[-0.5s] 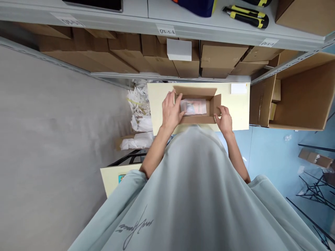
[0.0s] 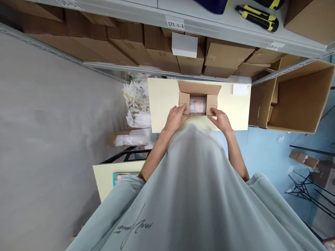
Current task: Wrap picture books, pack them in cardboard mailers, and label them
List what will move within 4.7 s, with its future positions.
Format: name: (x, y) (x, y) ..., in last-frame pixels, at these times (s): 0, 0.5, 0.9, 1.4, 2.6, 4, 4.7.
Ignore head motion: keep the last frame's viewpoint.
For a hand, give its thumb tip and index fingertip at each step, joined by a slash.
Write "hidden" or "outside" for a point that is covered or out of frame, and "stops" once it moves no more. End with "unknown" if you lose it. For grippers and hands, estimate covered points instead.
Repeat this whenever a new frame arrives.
orange and blue tape dispenser: (212, 6) (212, 6) (212, 6) (212, 6) outside (189, 117) (194, 119)
left hand: (189, 118)/(188, 104) (190, 105)/(186, 87) (185, 107)/(188, 104) (180, 104)/(182, 102) (197, 44)/(205, 36) (178, 108)/(177, 109) (181, 108)/(180, 109)
right hand: (209, 118)/(209, 109) (213, 107)/(222, 92) (211, 108)/(209, 106) (214, 107)/(210, 105) outside (189, 127)/(192, 123) (196, 127)/(199, 124)

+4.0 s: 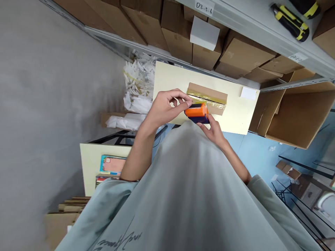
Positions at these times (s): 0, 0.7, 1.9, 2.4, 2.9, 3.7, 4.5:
small cardboard box with white label: (207, 99) (207, 99) (207, 99) (204, 100) (203, 99) (202, 100) (201, 102)
orange and blue tape dispenser: (197, 113) (201, 115) (200, 95) (199, 97) (201, 99) (244, 112) (231, 113)
left hand: (191, 102)/(189, 103) (192, 102)/(191, 103) (180, 91)/(180, 95) (186, 94)/(184, 95) (190, 93)/(186, 94) (190, 93)/(186, 94) (187, 96)/(186, 97)
right hand: (196, 123)/(198, 119) (203, 125)/(205, 122) (200, 100)/(208, 102) (199, 102)/(207, 104) (201, 106)/(208, 105) (244, 114)/(248, 120) (227, 118)/(232, 115)

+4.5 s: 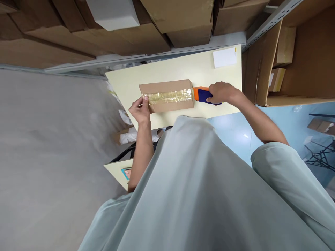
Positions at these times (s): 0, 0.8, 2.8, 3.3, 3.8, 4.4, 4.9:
small cardboard box with white label: (167, 96) (129, 113) (156, 96) (144, 91) (155, 98) (149, 99) (149, 99)
orange and blue tape dispenser: (206, 95) (153, 48) outside outside outside outside outside
left hand: (146, 97)/(146, 98) (117, 65)/(118, 49) (139, 99)/(138, 96) (128, 103)/(126, 97) (141, 115)/(144, 111) (48, 40)/(29, 7) outside
right hand: (203, 104)/(209, 98) (161, 67)/(161, 50) (173, 92)/(177, 83) (175, 99)/(178, 96) (181, 115)/(181, 111) outside outside

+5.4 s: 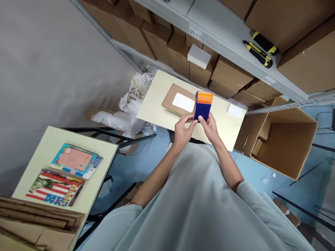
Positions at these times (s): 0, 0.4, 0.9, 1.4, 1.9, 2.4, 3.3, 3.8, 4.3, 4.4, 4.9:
orange and blue tape dispenser: (203, 106) (196, 122) (192, 131) (196, 132) (197, 132) (199, 135) (210, 126) (209, 127) (206, 131) (203, 132) (201, 131)
left hand: (198, 119)/(196, 117) (192, 134)/(192, 129) (177, 131)/(180, 120) (178, 138)/(186, 134) (179, 134)/(181, 128) (181, 138)/(184, 137) (183, 117)/(183, 118) (179, 114)/(175, 114) (192, 109)/(188, 109) (190, 110)/(186, 109) (190, 112)/(185, 110)
right hand: (199, 115)/(198, 111) (193, 130)/(194, 127) (194, 141)/(194, 136) (198, 142)/(197, 134) (198, 143)/(198, 135) (200, 144)/(200, 138) (208, 131)/(211, 128) (208, 132)/(211, 129) (205, 135)/(207, 133) (202, 137)/(205, 134) (200, 137)/(202, 135)

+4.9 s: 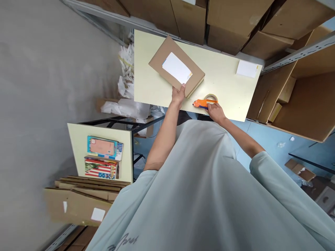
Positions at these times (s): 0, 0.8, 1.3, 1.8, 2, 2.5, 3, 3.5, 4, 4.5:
small cardboard box with white label: (177, 68) (180, 69) (181, 68) (181, 71) (181, 73) (181, 72) (186, 76) (170, 79) (173, 81) (177, 83)
orange and blue tape dispenser: (206, 103) (236, 96) (220, 75) (193, 94) (192, 99) (219, 101) (221, 72) (194, 101) (202, 107) (215, 88)
right hand: (205, 110)/(207, 107) (235, 101)/(238, 100) (222, 77)/(223, 78) (200, 95)/(196, 95) (198, 100)/(192, 99) (223, 104)/(221, 103) (223, 75)/(224, 75) (201, 102)/(199, 102) (209, 109)/(204, 106) (215, 94)/(219, 89)

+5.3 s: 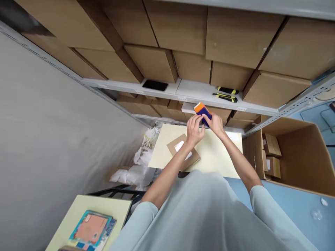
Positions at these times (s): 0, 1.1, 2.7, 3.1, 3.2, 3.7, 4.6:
small cardboard box with white label: (183, 152) (186, 149) (184, 139) (185, 145) (186, 146) (188, 147) (190, 141)
orange and blue tape dispenser: (203, 114) hidden (194, 93) stops
left hand: (202, 127)/(203, 117) (197, 158)/(197, 154) (177, 130)/(178, 135) (182, 143)/(183, 145) (183, 144)/(183, 145) (182, 145)/(182, 145) (183, 149)/(183, 144)
right hand: (204, 115)/(207, 117) (208, 152)/(210, 150) (200, 148)/(199, 145) (201, 146)/(203, 147) (201, 146)/(203, 147) (199, 147)/(201, 147) (204, 151)/(208, 148)

